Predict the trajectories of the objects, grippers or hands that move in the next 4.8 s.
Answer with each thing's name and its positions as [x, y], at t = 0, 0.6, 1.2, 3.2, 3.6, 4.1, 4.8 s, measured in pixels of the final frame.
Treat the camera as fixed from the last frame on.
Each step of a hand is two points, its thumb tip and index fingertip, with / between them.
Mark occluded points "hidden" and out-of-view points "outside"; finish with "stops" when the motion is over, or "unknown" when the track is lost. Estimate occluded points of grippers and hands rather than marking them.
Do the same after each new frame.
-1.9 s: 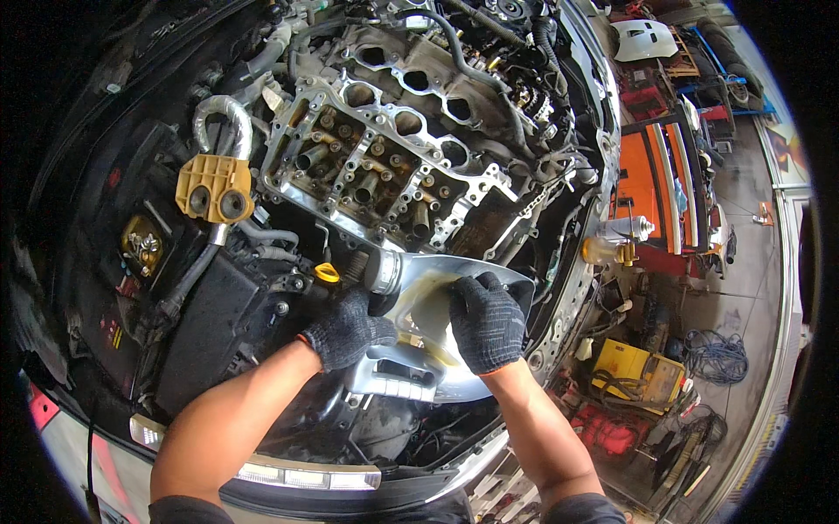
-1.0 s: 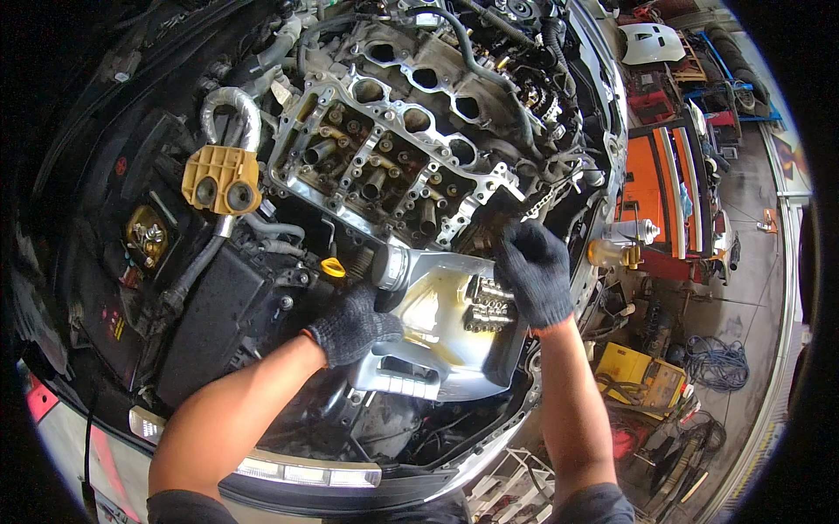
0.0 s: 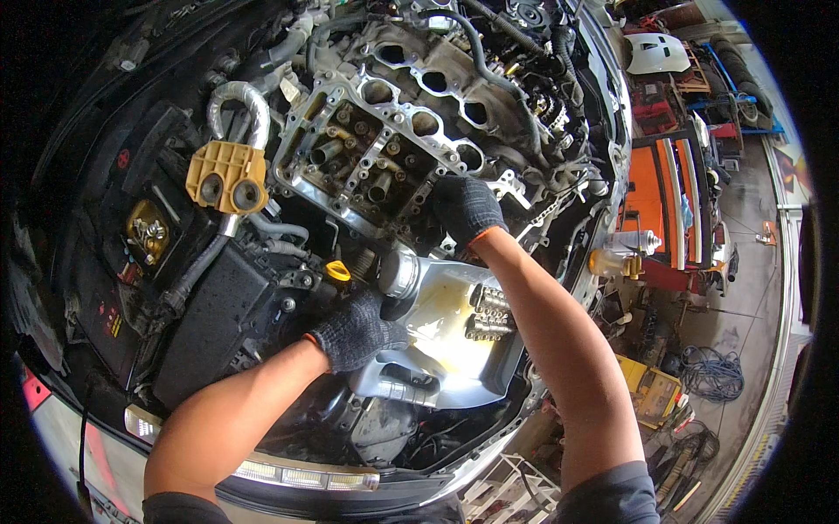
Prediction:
left hand: [404, 343]/[394, 305] [399, 340]/[389, 308] [388, 332]/[387, 313] [406, 341]/[396, 301] [403, 340]/[393, 300] [389, 338]/[385, 304] [368, 332]/[370, 289]
right hand: [435, 200]/[438, 198] [514, 302]/[519, 287] [471, 306]/[471, 300] [452, 210]/[454, 208] [444, 201]/[451, 199] [522, 333]/[526, 319] [490, 312]/[490, 299]

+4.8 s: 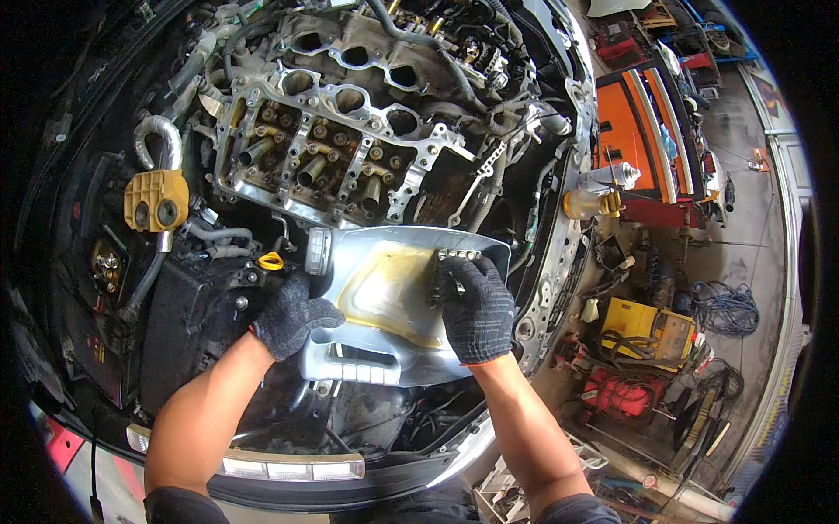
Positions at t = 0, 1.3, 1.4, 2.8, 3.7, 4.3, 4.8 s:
left hand: [331, 317]/[328, 275] [331, 311]/[327, 272] [332, 315]/[327, 272] [359, 311]/[352, 285] [375, 318]/[366, 306] [373, 319]/[375, 294] [376, 321]/[385, 285]
right hand: [449, 276]/[446, 262] [435, 277]/[432, 260] [447, 272]/[439, 254] [453, 284]/[438, 272] [278, 112]/[255, 95] [273, 120]/[258, 104] [272, 120]/[260, 108]

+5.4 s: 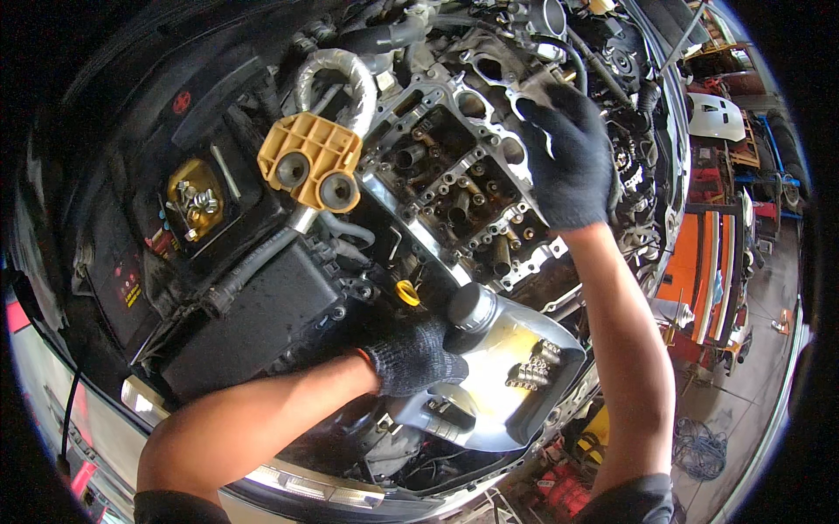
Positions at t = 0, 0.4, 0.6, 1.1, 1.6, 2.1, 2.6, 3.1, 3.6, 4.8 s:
left hand: [459, 374]/[454, 344] [442, 369]/[442, 330] [439, 368]/[434, 332] [435, 371]/[435, 335] [436, 368]/[436, 354] [446, 366]/[443, 329] [457, 371]/[460, 335] [462, 376]/[450, 364] [462, 376]/[456, 358] [432, 361]/[438, 329]
right hand: [529, 139]/[531, 114] [577, 372]/[583, 360] [555, 381]/[554, 370] [537, 362]/[538, 343] [540, 362]/[535, 342] [544, 370]/[543, 358] [566, 282]/[560, 260] [437, 121]/[419, 85] [430, 118]/[413, 82] [548, 373]/[542, 354]

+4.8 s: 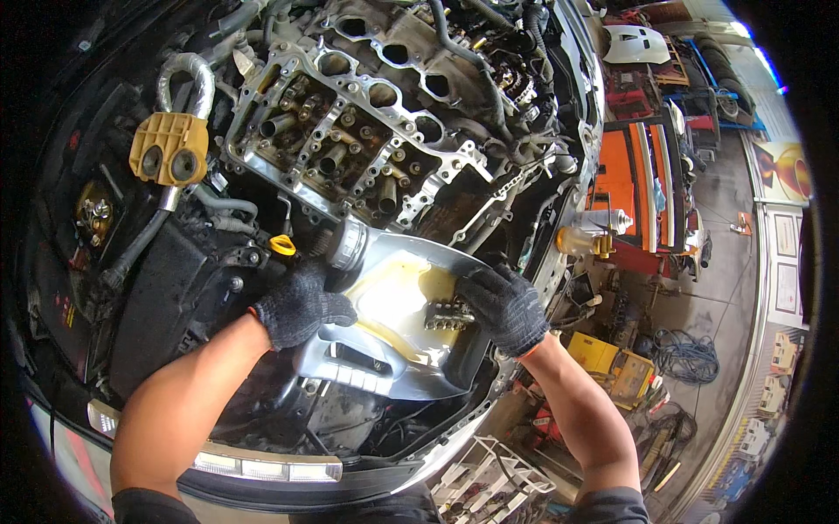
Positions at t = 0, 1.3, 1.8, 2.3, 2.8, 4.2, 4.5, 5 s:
cut-open grey plastic oil jug: [397, 314] [393, 317] [400, 315] [414, 316] [412, 317] [394, 317] stops
left hand: [346, 316]/[345, 284] [343, 322]/[346, 281] [363, 316]/[357, 280] [370, 326]/[373, 290] [371, 327]/[369, 284] [354, 325]/[350, 283] stops
right hand: [475, 304]/[462, 285] [463, 295]/[449, 277] [471, 240]/[460, 220] [347, 124]/[331, 90] [351, 127]/[341, 101] [501, 314]/[486, 299] [478, 309]/[467, 290] [463, 297]/[460, 280]

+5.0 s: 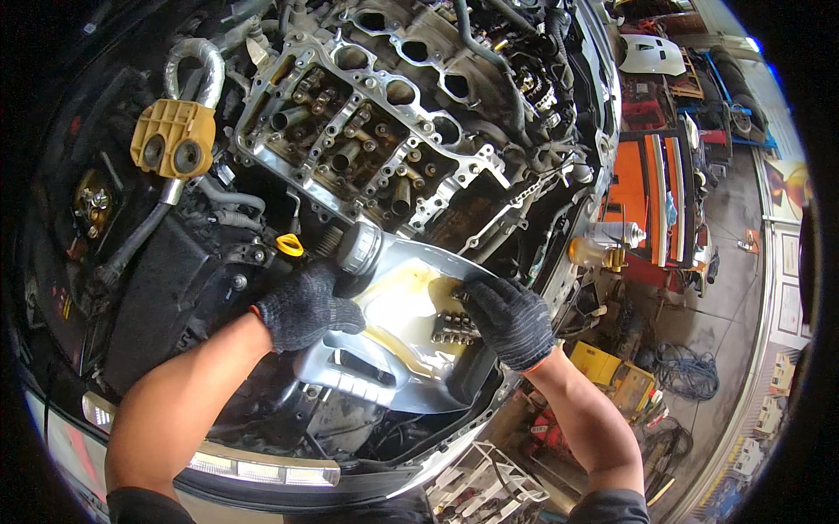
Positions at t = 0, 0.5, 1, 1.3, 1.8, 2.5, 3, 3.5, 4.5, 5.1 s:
left hand: [363, 329]/[360, 288] [368, 326]/[363, 285] [374, 326]/[368, 295] [378, 330]/[374, 297] [371, 329]/[367, 296] [361, 326]/[356, 285] [358, 326]/[358, 284] [369, 328]/[365, 279] [372, 329]/[366, 289] [363, 328]/[358, 285]
right hand: [474, 306]/[471, 288] [483, 313]/[475, 297] [400, 133]/[375, 106] [373, 125]/[351, 85] [409, 129]/[393, 95] [495, 318]/[481, 303] [490, 305]/[485, 294] [429, 176]/[418, 151] [427, 166]/[412, 152] [526, 292]/[519, 283]

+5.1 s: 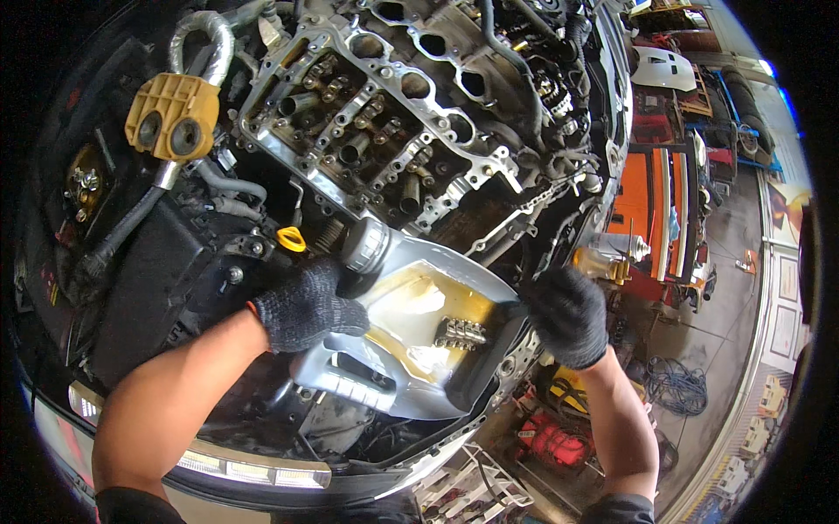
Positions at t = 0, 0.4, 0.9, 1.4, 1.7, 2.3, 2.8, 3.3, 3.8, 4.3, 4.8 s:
left hand: [362, 328]/[359, 284] [356, 326]/[357, 298] [346, 315]/[348, 285] [357, 319]/[354, 295] [358, 318]/[358, 306] [360, 322]/[353, 288] [361, 327]/[359, 280] [366, 328]/[364, 279] [367, 328]/[363, 278] [365, 326]/[365, 280] [366, 320]/[365, 282]
right hand: [532, 301]/[526, 292] [506, 319]/[500, 305] [516, 321]/[512, 305] [502, 319]/[499, 299] [496, 316]/[492, 297] [498, 314]/[496, 295] [507, 311]/[505, 301] [438, 176]/[422, 148] [433, 164]/[412, 129] [502, 305]/[499, 289] [445, 343]/[435, 326]

